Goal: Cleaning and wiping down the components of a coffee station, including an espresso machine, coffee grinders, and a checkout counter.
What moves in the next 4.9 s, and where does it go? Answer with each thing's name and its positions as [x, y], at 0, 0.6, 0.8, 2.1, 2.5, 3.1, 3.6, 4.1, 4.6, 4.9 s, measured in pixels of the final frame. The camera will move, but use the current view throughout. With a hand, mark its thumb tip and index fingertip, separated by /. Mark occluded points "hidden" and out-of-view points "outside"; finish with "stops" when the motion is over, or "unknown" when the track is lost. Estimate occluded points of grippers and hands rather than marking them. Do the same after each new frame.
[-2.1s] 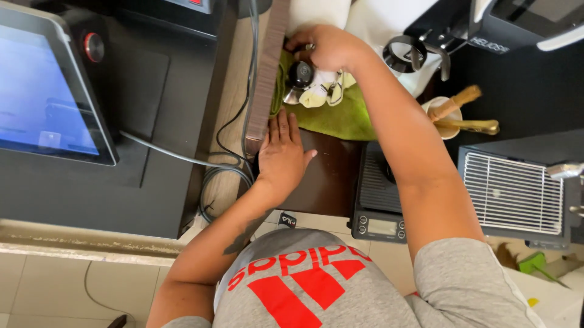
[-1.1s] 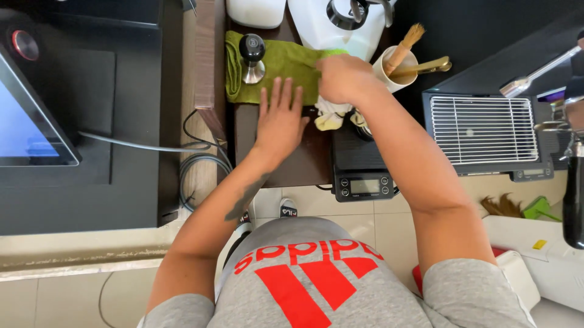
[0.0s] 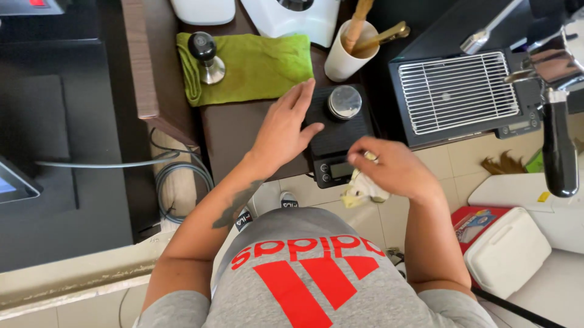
yellow and white patterned rag: [364, 187] [363, 150] [357, 149] [292, 94] [287, 97] [287, 93] [248, 102] [241, 126] [279, 172] [259, 123]
round silver and black coffee distributor: [344, 102] [343, 102] [339, 107] [259, 60] [256, 61] [263, 57] stops
left hand: [319, 128]/[310, 78] [340, 128]/[331, 63] [336, 132]/[322, 68] [254, 81]/[224, 33] [244, 91]/[215, 48] [247, 93]/[223, 54] [249, 143]/[239, 117] [232, 170]/[232, 167] [238, 167]/[240, 164] [247, 138]/[236, 123]
right hand: [349, 163]/[349, 160] [344, 127]/[353, 80] [336, 129]/[343, 105] [265, 85]/[255, 41] [276, 72]/[266, 44] [271, 74]/[268, 50] [249, 121]/[229, 98] [237, 159]/[213, 133] [279, 202]/[250, 198] [277, 131]/[257, 113]

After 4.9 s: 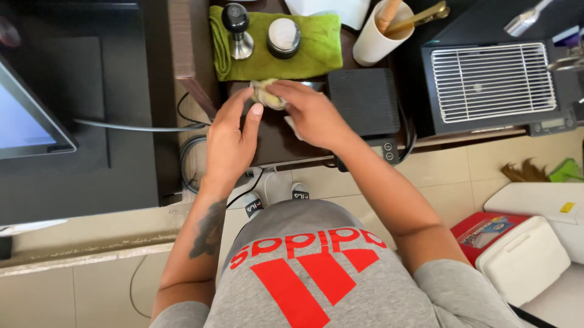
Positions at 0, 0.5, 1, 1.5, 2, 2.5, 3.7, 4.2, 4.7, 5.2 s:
yellow and white patterned rag: [272, 97] [315, 168] [389, 158] [390, 159] [393, 158] [399, 168] [343, 181] [323, 181] [315, 181] [308, 166]
black digital coffee scale: [364, 114] [364, 114] [369, 108] [368, 112] [369, 111] [371, 108] [296, 122] [273, 122] stops
left hand: [258, 107]/[249, 91] [286, 105]/[279, 87] [339, 120]/[329, 102] [338, 122]/[330, 108] [341, 128]/[327, 106] [345, 150]/[330, 126] [277, 172]/[275, 151] [257, 170]/[251, 153] [252, 174]/[237, 152] [255, 180]/[233, 149]
right hand: [289, 107]/[270, 86] [333, 165]/[311, 151] [398, 139]/[410, 112] [397, 139]/[404, 116] [402, 139]/[405, 119] [406, 146]/[404, 137] [342, 157]/[335, 151] [319, 157]/[312, 148] [310, 159]/[308, 149] [306, 144]/[306, 118]

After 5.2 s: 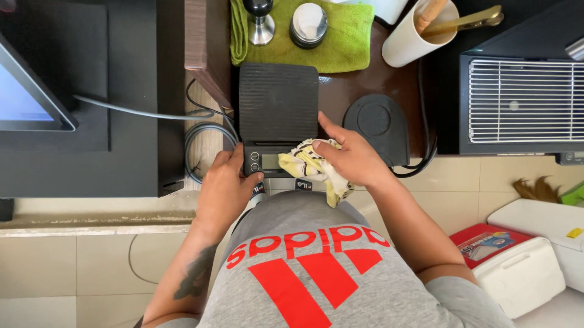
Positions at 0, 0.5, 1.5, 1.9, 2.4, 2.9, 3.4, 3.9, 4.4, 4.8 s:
yellow and white patterned rag: [316, 168] [308, 168] [354, 109] [358, 97] [346, 92] [358, 86] [367, 114] [405, 79] [347, 117] [329, 128]
black digital coffee scale: [278, 118] [270, 120] [280, 107] [280, 107] [280, 107] [280, 107] [280, 107] [280, 107] [284, 108] [279, 115]
left hand: [259, 176]/[239, 143] [253, 177]/[233, 144] [343, 162]/[360, 141] [340, 162]/[356, 143] [340, 163]/[356, 144] [304, 176]/[324, 156] [310, 173]/[316, 159] [346, 161]/[364, 139] [303, 140]/[300, 109] [270, 135]/[264, 114]
right hand: [315, 145]/[319, 116] [308, 149]/[314, 115] [367, 132]/[353, 110] [349, 109]/[330, 94] [344, 101]/[322, 94] [369, 99]/[341, 85] [388, 124]/[370, 99] [395, 102]/[396, 71] [351, 107]/[345, 77] [324, 113]/[316, 85]

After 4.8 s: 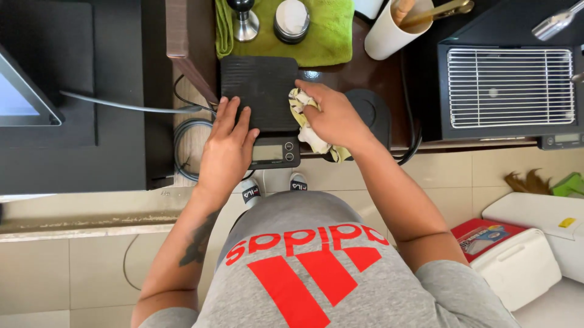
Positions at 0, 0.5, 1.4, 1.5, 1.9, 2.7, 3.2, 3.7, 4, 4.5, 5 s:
yellow and white patterned rag: [311, 123] [333, 135] [379, 132] [379, 135] [310, 155] [307, 148] [308, 173] [220, 150] [234, 184] [244, 89] [146, 12]
black digital coffee scale: [260, 109] [258, 110] [258, 110] [258, 110] [248, 116] [251, 114] [239, 115] stops
left hand: [253, 131]/[247, 110] [279, 177]/[267, 129] [327, 160]/[336, 138] [322, 166]/[327, 141] [248, 178]/[216, 139] [255, 177]/[227, 136] [253, 176]/[228, 136] [228, 183]/[176, 148] [232, 200]/[178, 150] [193, 131]/[159, 103] [147, 70]/[96, 27]
right hand: [306, 108]/[297, 81] [324, 123]/[310, 104] [373, 123]/[381, 100] [377, 117]/[375, 87] [300, 138]/[290, 100] [315, 143]/[306, 132] [308, 178]/[289, 166] [229, 149]/[205, 134] [249, 183]/[219, 178] [254, 99]/[245, 66] [192, 41]/outside

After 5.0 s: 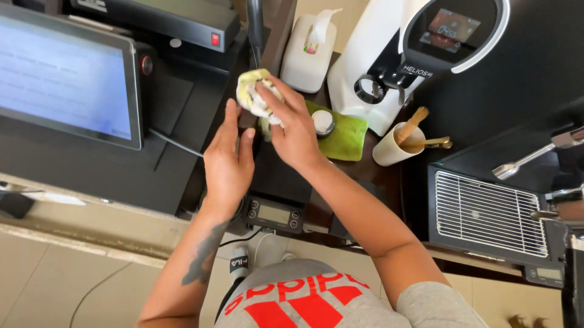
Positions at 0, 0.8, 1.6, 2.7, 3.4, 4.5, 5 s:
yellow and white patterned rag: [259, 96] [356, 176] [404, 215] [387, 141] [380, 151] [386, 153] [386, 145]
white cup with brush and gold spoon: [399, 145] [399, 145] [402, 137] [349, 124] [354, 122] [356, 122] [364, 123]
left hand: [249, 129]/[232, 99] [346, 172]/[357, 145] [413, 159]/[402, 114] [361, 148]/[350, 99] [366, 144]/[355, 95] [365, 145]/[356, 95] [371, 147]/[364, 98]
right hand: [278, 118]/[259, 85] [357, 170]/[350, 152] [426, 206]/[405, 193] [384, 150]/[385, 133] [378, 160]/[375, 141] [385, 164]/[384, 145] [379, 151]/[380, 140]

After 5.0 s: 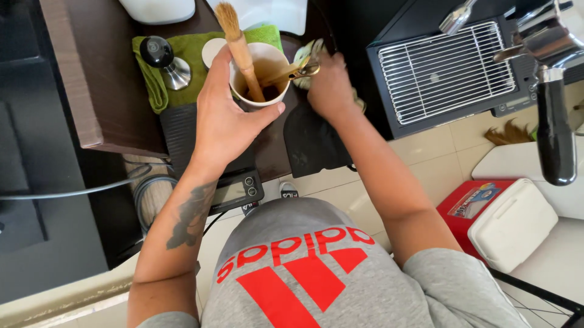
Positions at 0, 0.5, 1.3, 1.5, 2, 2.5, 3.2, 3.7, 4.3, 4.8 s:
yellow and white patterned rag: [319, 69] [323, 91] [346, 117] [350, 125] [347, 120] [317, 111] outside outside [235, 55] outside
white cup with brush and gold spoon: [259, 76] [265, 77] [324, 43] [333, 40] [336, 46] [310, 48] stops
left hand: [280, 107]/[238, 45] [283, 105]/[243, 41] [333, 69]/[308, 10] [339, 68]/[317, 12] [339, 70]/[313, 10] [310, 72]/[302, 49] [245, 70]/[219, 23] [233, 76]/[214, 36] [208, 30]/outside [241, 9]/outside
right hand: [314, 80]/[310, 66] [316, 89]/[306, 77] [355, 123]/[350, 98] [355, 136]/[354, 110] [344, 111]/[347, 92] [321, 90]/[318, 72] outside outside [238, 95]/[225, 21] outside

